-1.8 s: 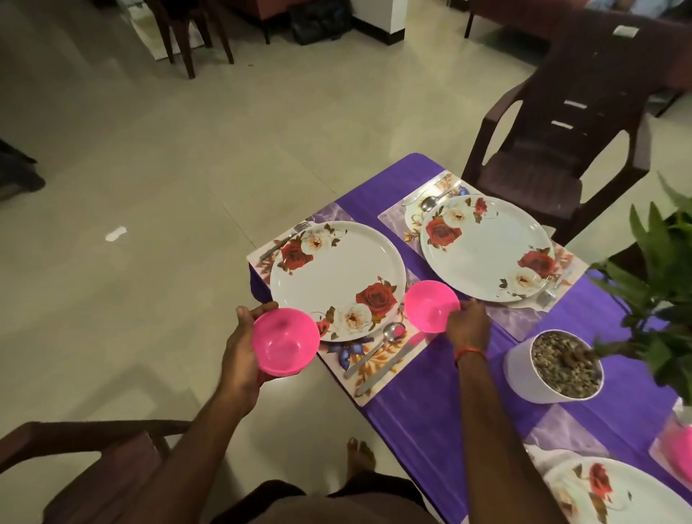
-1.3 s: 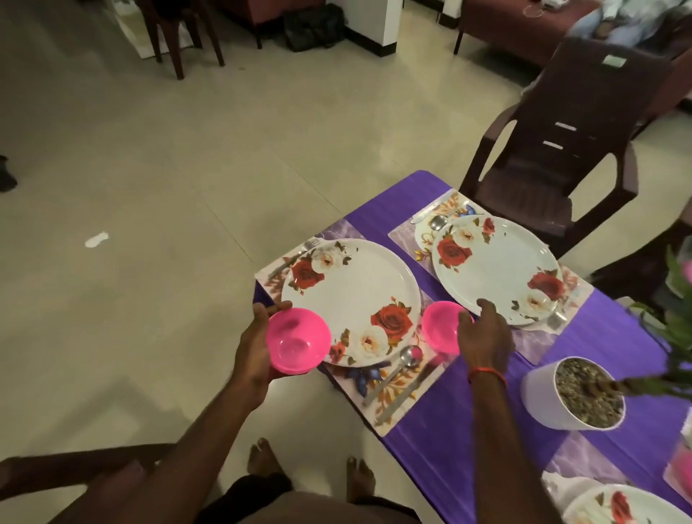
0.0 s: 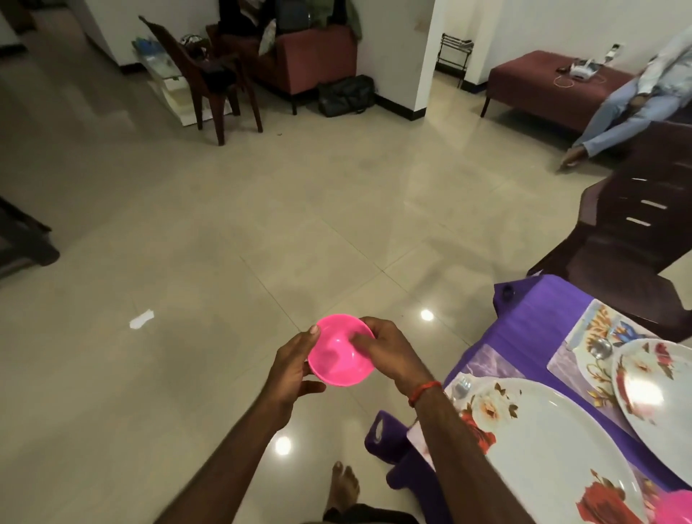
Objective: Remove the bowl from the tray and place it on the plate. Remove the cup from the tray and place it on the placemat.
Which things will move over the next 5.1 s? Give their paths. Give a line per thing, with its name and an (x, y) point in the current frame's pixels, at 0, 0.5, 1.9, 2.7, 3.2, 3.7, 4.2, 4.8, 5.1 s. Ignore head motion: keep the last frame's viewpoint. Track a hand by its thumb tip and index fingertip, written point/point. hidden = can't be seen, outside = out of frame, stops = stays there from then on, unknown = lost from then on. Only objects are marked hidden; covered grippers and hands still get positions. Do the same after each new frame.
pink bowl: (341, 350) (336, 284) (479, 266) (588, 392) (588, 393) (587, 404) (587, 404) (587, 404) hidden
left hand: (319, 328)/(331, 332) (317, 247)/(325, 255) (454, 206)/(457, 212) (510, 221)/(512, 228) (549, 215)/(551, 224) (585, 183)/(594, 186) (608, 191)/(638, 187) (683, 194)/outside outside
right hand: (352, 334)/(344, 328) (340, 260)/(341, 266) (487, 253)/(495, 249) (589, 375)/(606, 385) (611, 355)/(638, 384) (595, 231)/(619, 237) (624, 211)/(658, 218) outside outside

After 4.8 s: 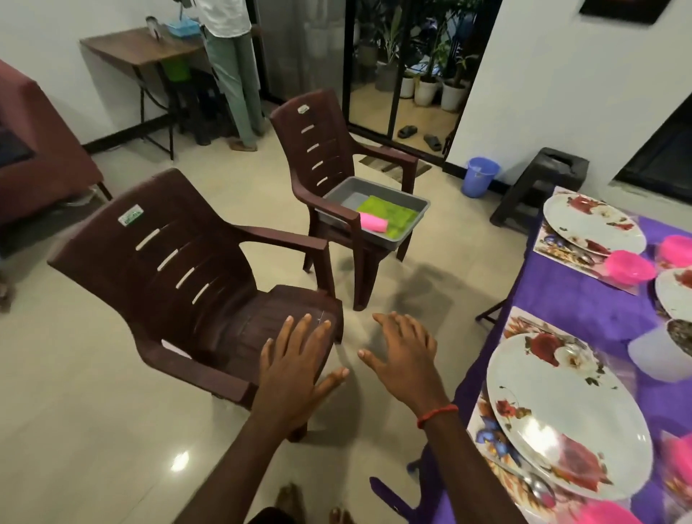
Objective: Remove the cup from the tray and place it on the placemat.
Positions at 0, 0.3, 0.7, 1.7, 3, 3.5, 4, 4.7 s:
translucent pink cup: (373, 223) (373, 223) (373, 223) (373, 223) (366, 217) (361, 236) (375, 191) (411, 154)
left hand: (347, 367)/(323, 320) (345, 303)/(331, 268) (362, 264)/(354, 237) (424, 187)/(412, 178) (373, 197)/(359, 187) (370, 216)/(352, 211) (386, 161)/(360, 164) (429, 117)/(416, 124)
right hand: (360, 344)/(376, 311) (358, 301)/(374, 274) (370, 266)/(390, 243) (425, 192)/(433, 184) (372, 205)/(374, 202) (366, 228)/(368, 219) (376, 180)/(381, 174) (431, 119)/(437, 118)

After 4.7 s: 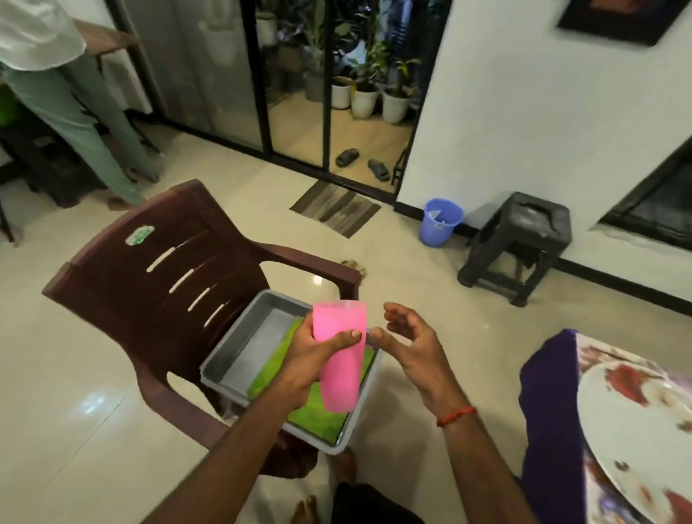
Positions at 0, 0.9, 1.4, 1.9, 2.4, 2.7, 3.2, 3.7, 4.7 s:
translucent pink cup: hidden (559, 417) (666, 450) outside outside outside outside outside outside
translucent pink cup: (341, 354) (498, 449) (571, 457) (612, 459) (630, 472) (622, 466) (621, 462) (600, 443) (607, 435)
left hand: (362, 340)/(340, 315) (607, 469)/(584, 416) outside/(673, 440) outside outside outside outside outside/(672, 426) outside/(673, 417)
right hand: (369, 333)/(382, 307) (569, 402)/(576, 396) outside outside outside outside outside outside outside

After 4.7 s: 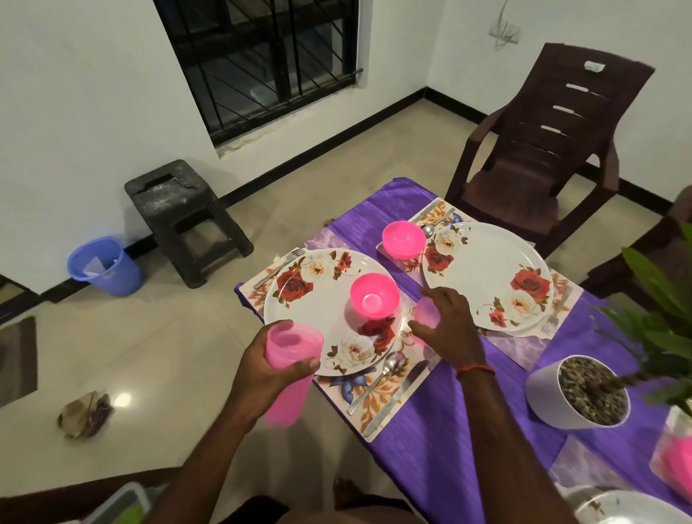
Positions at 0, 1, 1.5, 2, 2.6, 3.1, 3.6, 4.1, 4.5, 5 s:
pink bowl: (403, 240) (403, 240) (403, 240) (403, 240) (403, 240) (405, 236) (417, 250) (456, 272) (453, 266) (453, 266)
translucent pink cup: hidden hidden hidden hidden (302, 118) (374, 211) (393, 231) (430, 252) (413, 234) (406, 239)
translucent pink cup: (291, 372) (176, 258) (184, 191) (207, 144) (240, 96) (302, 98) (362, 116) (407, 116) (443, 118) (446, 131)
left hand: (321, 367)/(292, 323) (196, 259)/(194, 228) (197, 197)/(197, 172) (218, 153)/(224, 126) (244, 96)/(263, 88) (297, 97)/(330, 102) (358, 116)/(387, 121) (401, 112)/(435, 129) (436, 115)/(469, 131) (436, 131)/(471, 142)
right hand: (408, 327)/(423, 295) (202, 238)/(213, 236) (217, 187)/(211, 183) (224, 142)/(227, 139) (307, 107)/(305, 110) (361, 207)/(390, 219) (380, 231)/(386, 231) (425, 245)/(437, 260) (405, 226)/(423, 235) (407, 231)/(412, 241)

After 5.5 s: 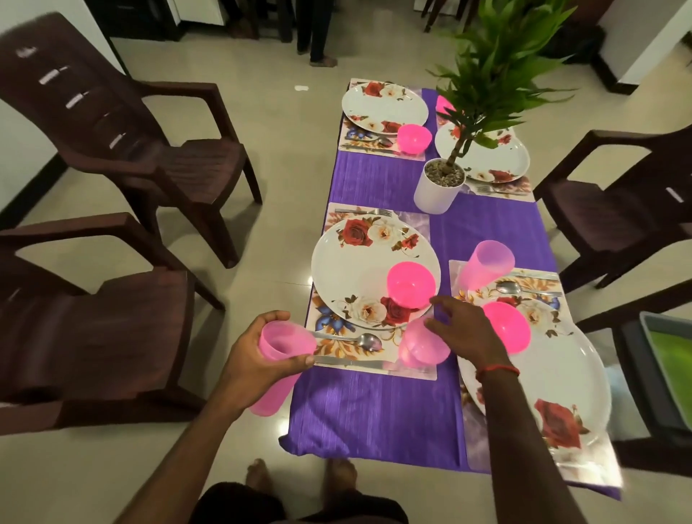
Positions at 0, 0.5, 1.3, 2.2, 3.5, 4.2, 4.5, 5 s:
pink bowl: (413, 138) (413, 138) (413, 138) (413, 138) (418, 132) (411, 109) stops
translucent pink cup: hidden hidden hidden (285, 144) (392, 147) (406, 127) (421, 131) (420, 125)
translucent pink cup: (282, 360) (223, 301) (175, 239) (250, 149) (331, 68) (346, 59) stops
left hand: (314, 361)/(286, 315) (246, 309)/(239, 263) (190, 256)/(200, 204) (275, 150)/(279, 128) (344, 70)/(350, 65) (359, 57)/(365, 59) stops
right hand: (426, 320)/(430, 301) (298, 271)/(304, 257) (205, 231)/(217, 226) (303, 134)/(301, 134) (408, 134)/(406, 147) (420, 124)/(424, 119) (438, 127)/(437, 127) (429, 116)/(440, 118)

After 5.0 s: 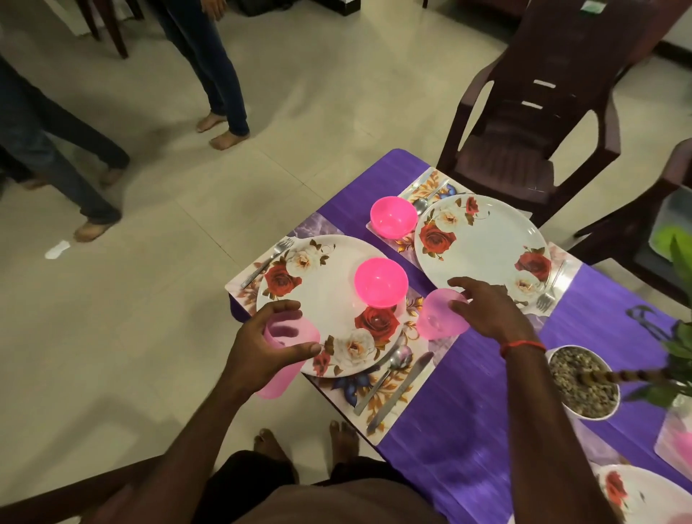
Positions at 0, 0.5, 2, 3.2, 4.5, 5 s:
pink bowl: (394, 217) (394, 217) (394, 217) (394, 217) (445, 224) (442, 222)
translucent pink cup: (287, 352) (234, 327) (183, 160) (330, 176) (414, 221) (401, 214)
left hand: (319, 349)/(300, 306) (258, 348)/(244, 281) (164, 175)/(186, 143) (290, 96)/(303, 93) (379, 103)/(391, 108) (392, 107)/(401, 113)
right hand: (452, 302)/(452, 283) (260, 298)/(267, 287) (202, 152)/(203, 153) (328, 174)/(353, 187) (408, 223)/(439, 244) (405, 220)/(417, 221)

